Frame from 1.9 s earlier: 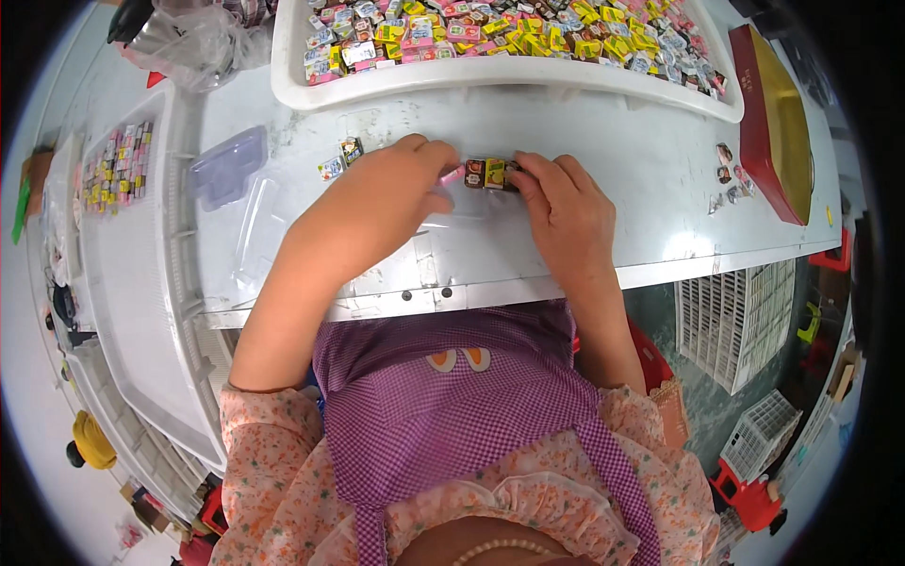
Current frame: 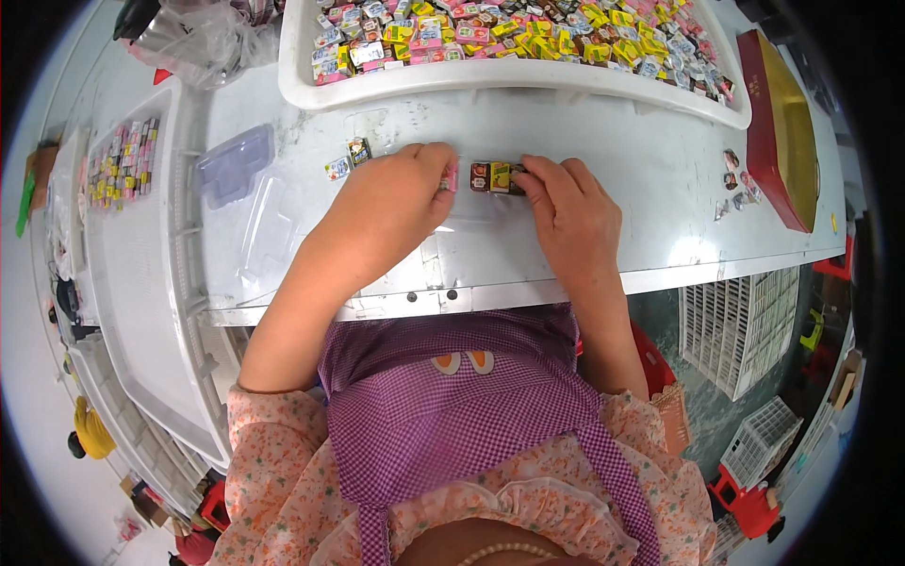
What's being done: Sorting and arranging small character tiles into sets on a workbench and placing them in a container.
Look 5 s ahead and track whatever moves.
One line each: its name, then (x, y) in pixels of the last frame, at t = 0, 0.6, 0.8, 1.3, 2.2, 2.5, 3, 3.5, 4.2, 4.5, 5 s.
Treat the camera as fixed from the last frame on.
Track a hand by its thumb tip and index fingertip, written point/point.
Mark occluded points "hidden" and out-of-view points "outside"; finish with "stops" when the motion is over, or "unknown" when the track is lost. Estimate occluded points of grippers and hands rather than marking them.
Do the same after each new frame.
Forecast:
clear plastic blister tray: (475, 191) (480, 187) (477, 185) (463, 176) (465, 179) (462, 187) stops
pink character tile: hidden hidden hidden (392, 173) (441, 162) (447, 169) stops
left hand: (445, 193)/(442, 174) (455, 191)/(450, 177) (455, 185)/(456, 174) (414, 132)/(414, 135) (433, 177)/(431, 166) (421, 162)/(423, 153) (385, 132)/(389, 95) (427, 166)/(428, 143) (402, 175)/(437, 163) (402, 189)/(443, 173) (489, 26)/(494, 10)

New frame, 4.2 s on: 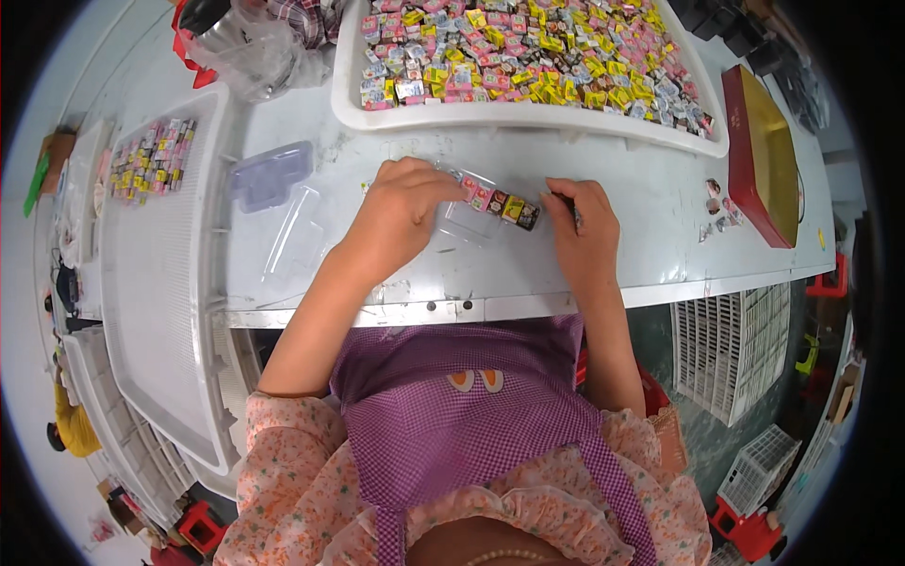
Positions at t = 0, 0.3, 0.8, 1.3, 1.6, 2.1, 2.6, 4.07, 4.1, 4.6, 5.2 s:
pink character tile: hidden hidden hidden hidden hidden hidden hidden (489, 61) (489, 61) (433, 174) (446, 178)
left hand: (425, 204)/(457, 196) (425, 217)/(463, 204) (507, 79)/(512, 65) (506, 75)/(502, 62) (522, 66)/(522, 55) (521, 55)/(519, 46) (503, 66)/(509, 52) (501, 71)/(493, 64) (498, 75)/(489, 66) (427, 181)/(425, 171) (441, 183)/(430, 186)

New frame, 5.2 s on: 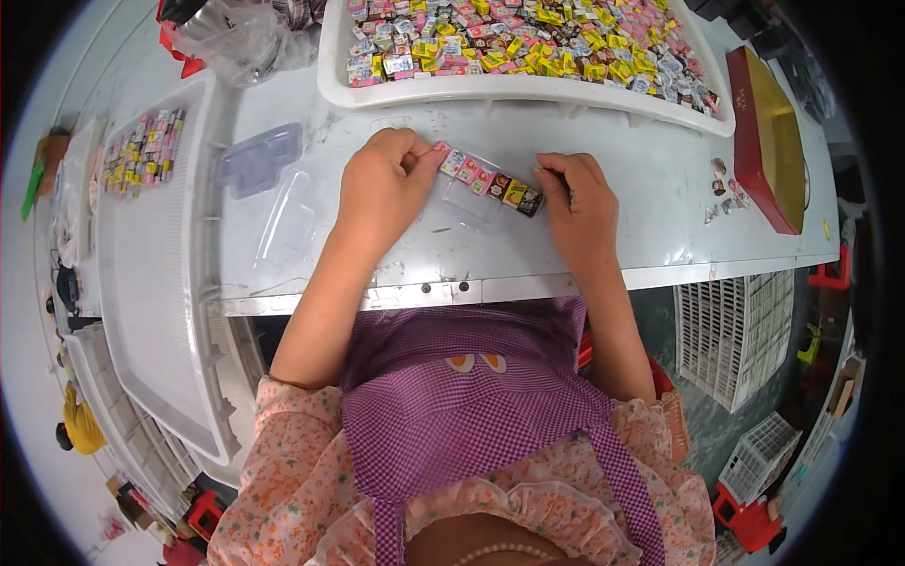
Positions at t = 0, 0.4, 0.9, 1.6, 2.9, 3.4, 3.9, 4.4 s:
brown character tile: hidden hidden hidden (404, 191) hidden (484, 216) stops
yellow character tile: hidden hidden hidden hidden hidden hidden (532, 63) (573, 133)
left hand: (435, 157)/(424, 160) (433, 171)/(433, 152) (430, 197)/(431, 159) (409, 201)/(408, 177) (449, 244)/(486, 213) (433, 64)/(437, 50) (451, 138)/(444, 130) (468, 208)/(462, 203)
right hand: (543, 174)/(543, 162) (544, 175)/(544, 163) (544, 173)/(545, 161) (580, 173)/(578, 155) (588, 151)/(586, 140) (547, 71)/(548, 67) (539, 69)/(556, 71) (577, 130)/(571, 117)

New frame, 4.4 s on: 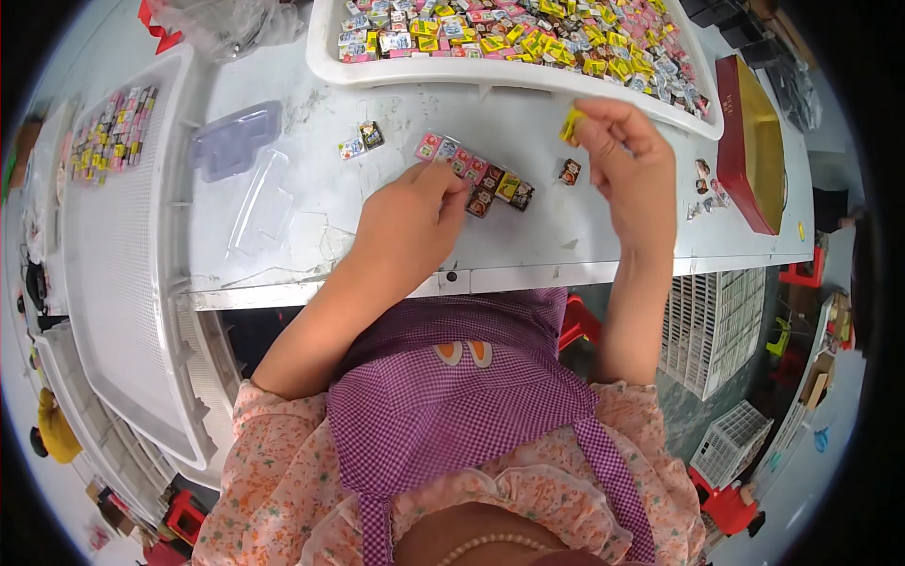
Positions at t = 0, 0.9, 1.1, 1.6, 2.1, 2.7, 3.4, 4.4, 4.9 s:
yellow character tile: (573, 126) (546, 187) (545, 188) (548, 193) (545, 185) (538, 178) (562, 173) (591, 159) (584, 161)
left hand: (457, 196)/(451, 191) (484, 48)/(486, 36) (509, 58)/(510, 50) (497, 63)/(505, 53) (495, 41)/(495, 38) (439, 89)/(441, 76) outside (481, 46)/(487, 36) (490, 50)/(513, 34)
right hand: (578, 124)/(571, 110) (549, 187)/(549, 166) (549, 186)/(550, 166) (551, 192)/(553, 174) (551, 183)/(551, 170) (544, 176)/(545, 164) (570, 172)/(569, 162) (606, 164)/(596, 141) (600, 164)/(588, 143)

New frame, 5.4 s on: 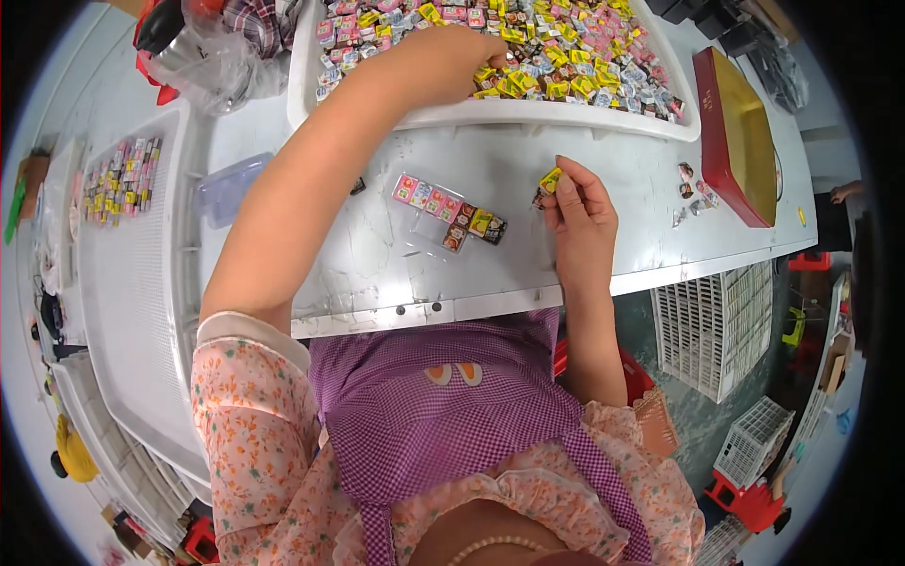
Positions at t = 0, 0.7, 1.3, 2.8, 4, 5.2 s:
yellow character tile: (550, 180) (550, 183) (546, 179) (454, 231) (433, 232) (444, 231)
left hand: (463, 78)/(495, 60) (409, 47)/(419, 34) (466, 82)/(478, 74) (419, 214)/(427, 199) (419, 233)/(425, 213) (362, 193)/(353, 154)
right hand: (560, 180)/(552, 160) (559, 182)/(551, 164) (556, 178)/(547, 162) (473, 226)/(469, 209) (455, 243)/(447, 222) (491, 249)/(498, 198)

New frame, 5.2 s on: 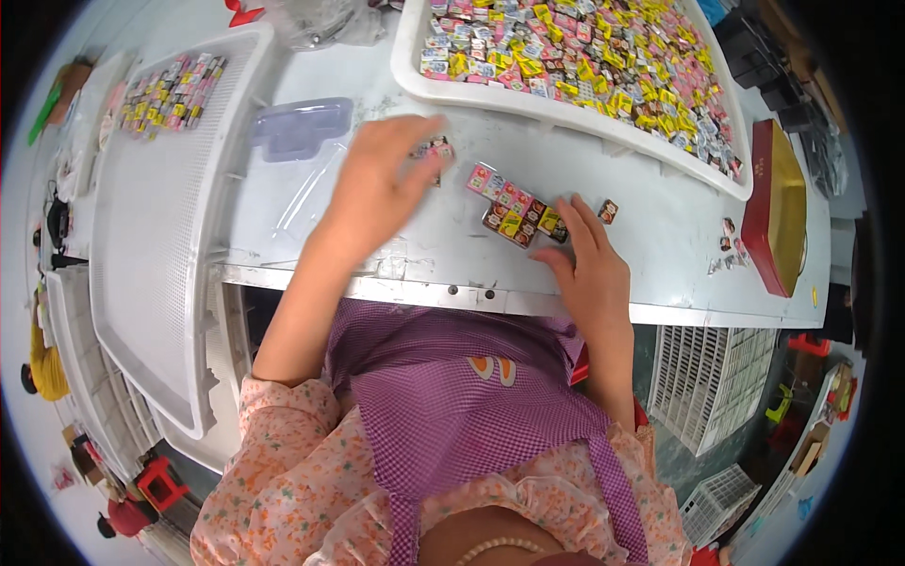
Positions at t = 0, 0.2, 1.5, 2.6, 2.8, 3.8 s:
clear plastic blister tray: (518, 209) (525, 211) (403, 153) (161, 124) (164, 219) (186, 219)
pink character tile: (522, 202) (522, 202) (398, 141) hidden hidden (186, 218)
pink character tile: (508, 194) (508, 194) (379, 149) hidden hidden (184, 208)
blue and white character tile: (493, 185) (477, 181) (360, 157) hidden hidden (181, 198)
pink character tile: (479, 177) (463, 175) (341, 165) hidden hidden (177, 190)
brown character tile: (523, 233) (523, 233) (432, 165) hidden hidden (177, 237)
yellow character tile: (509, 224) (509, 224) (410, 172) hidden hidden (175, 226)
brown character tile: (495, 215) (495, 215) (391, 181) hidden hidden (173, 216)
left hand: (442, 164)/(441, 124) (487, 215)/(507, 165) (324, 153)/(337, 146) (122, 142)/(128, 144) (136, 191)/(141, 196) (192, 242)/(192, 250)
right hand: (543, 253)/(563, 206) (543, 256)/(566, 208) (557, 249)/(590, 203) (565, 249)/(592, 206) (572, 245)/(593, 203) (579, 238)/(595, 197)

